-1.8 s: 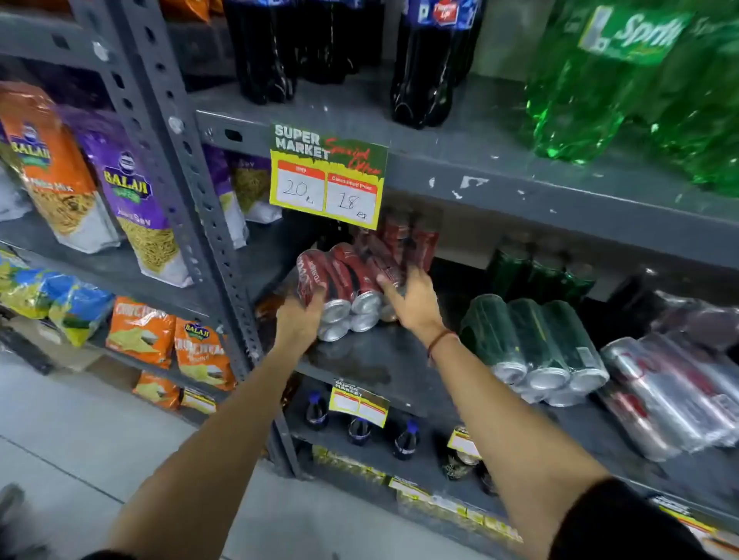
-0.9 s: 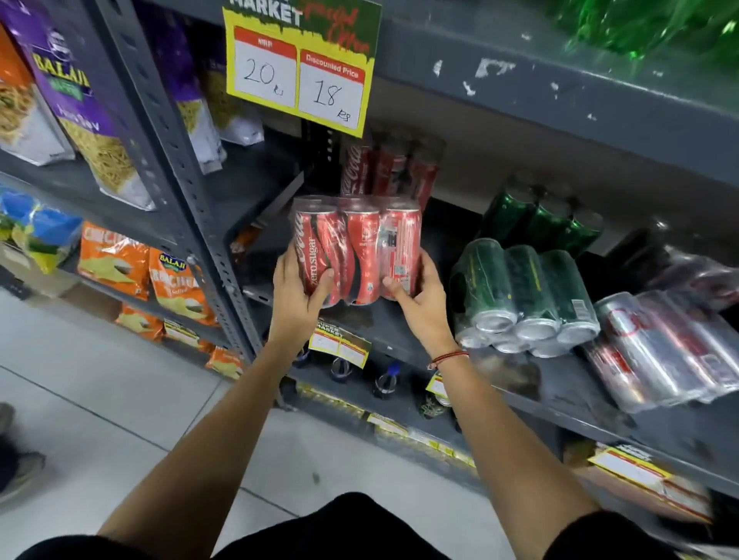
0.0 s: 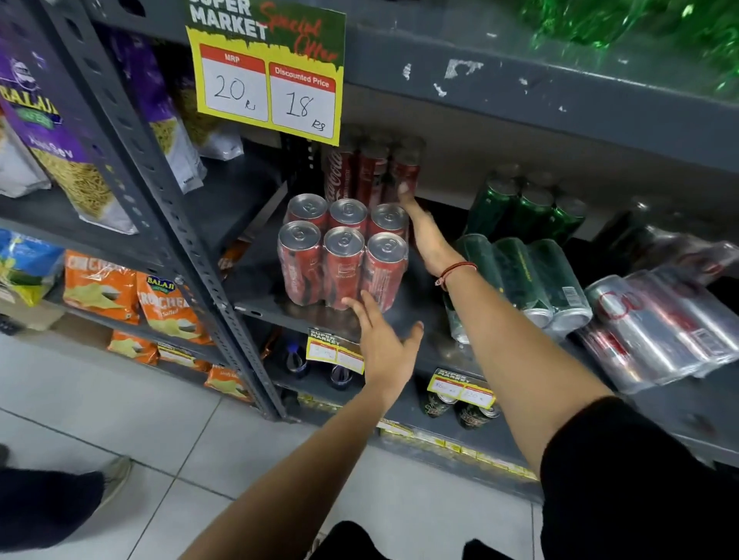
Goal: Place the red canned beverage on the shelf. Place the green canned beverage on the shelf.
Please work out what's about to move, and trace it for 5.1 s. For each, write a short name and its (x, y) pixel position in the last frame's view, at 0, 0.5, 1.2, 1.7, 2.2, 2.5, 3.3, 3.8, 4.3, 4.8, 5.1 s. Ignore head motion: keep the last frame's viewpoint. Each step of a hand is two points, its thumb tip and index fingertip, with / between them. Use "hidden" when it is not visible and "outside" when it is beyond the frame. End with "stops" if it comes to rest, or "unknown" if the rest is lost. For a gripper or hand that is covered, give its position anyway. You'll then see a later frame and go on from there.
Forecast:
red Coca-Cola can six-pack: (344, 251) (362, 242) (343, 239) (350, 244) (341, 244) (318, 238) stops
green can six-pack: (522, 286) (522, 286) (522, 286) (522, 286) (522, 286) (510, 294) (524, 301) (528, 303) (528, 295) (509, 288) (506, 288)
left hand: (422, 320)/(364, 286) (374, 302)/(340, 268) (336, 290)/(307, 261) (319, 285)/(297, 259) (343, 274)/(311, 241) (485, 282)/(455, 265) (496, 319)/(464, 267) (547, 365)/(495, 320) (545, 360)/(484, 284) (524, 338)/(473, 299) (502, 324)/(457, 287)
right hand: (392, 178)/(389, 204) (410, 228)/(401, 236) (383, 263)/(416, 225) (362, 289)/(395, 256) (448, 258)/(476, 237) (543, 263)/(574, 267) (550, 328)/(580, 312) (595, 260)/(595, 250) (588, 274)/(589, 314) (562, 250)/(582, 244) (561, 271)/(568, 269)

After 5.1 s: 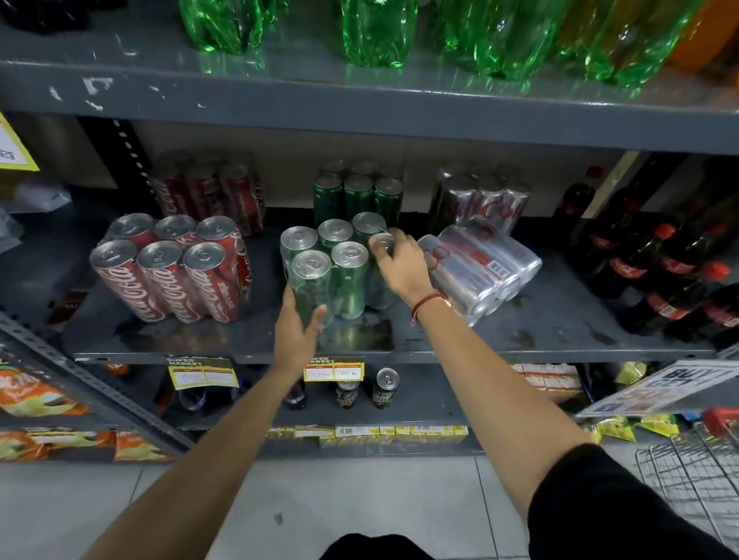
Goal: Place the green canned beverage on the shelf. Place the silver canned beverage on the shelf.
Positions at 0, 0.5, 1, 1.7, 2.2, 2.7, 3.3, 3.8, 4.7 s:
silver Diet Coke can six-pack: (482, 268) (482, 268) (468, 270) (499, 269) (512, 274) (512, 273) (497, 269) stops
left hand: (328, 300)/(295, 279) (303, 303)/(276, 278) (477, 280)/(454, 279) (491, 291)/(460, 249) (492, 310)/(460, 276) (558, 332)/(479, 268) (452, 305)/(444, 282) (496, 314)/(457, 291) (484, 307)/(454, 285)
right hand: (375, 242)/(388, 239) (394, 240)/(402, 239) (485, 233)/(506, 240) (534, 280)/(543, 273) (590, 262)/(585, 260) (589, 239)/(563, 266) (562, 286)/(577, 264) (515, 302)/(536, 270) (515, 311)/(534, 289)

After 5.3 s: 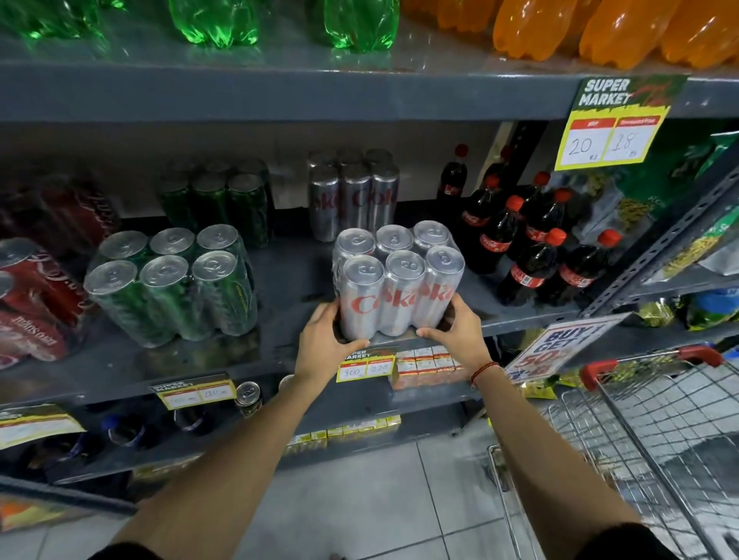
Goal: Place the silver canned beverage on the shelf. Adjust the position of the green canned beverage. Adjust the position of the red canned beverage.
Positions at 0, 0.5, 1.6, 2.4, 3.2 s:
red Coca-Cola can six-pack: (37, 303) (37, 303) (37, 303) (37, 303) (78, 292)
green can six-pack: (173, 285) (173, 285) (186, 288) (209, 305) (216, 305)
silver Diet Coke can six-pack: (396, 281) (399, 282) (422, 276) stops
left hand: (371, 342)/(345, 304) (369, 344)/(346, 306) (173, 358)/(130, 313) (181, 372)/(148, 329) outside
right hand: (415, 333)/(432, 301) (416, 334)/(434, 300) (231, 345)/(258, 304) (250, 365)/(276, 317) (23, 374)/(80, 321)

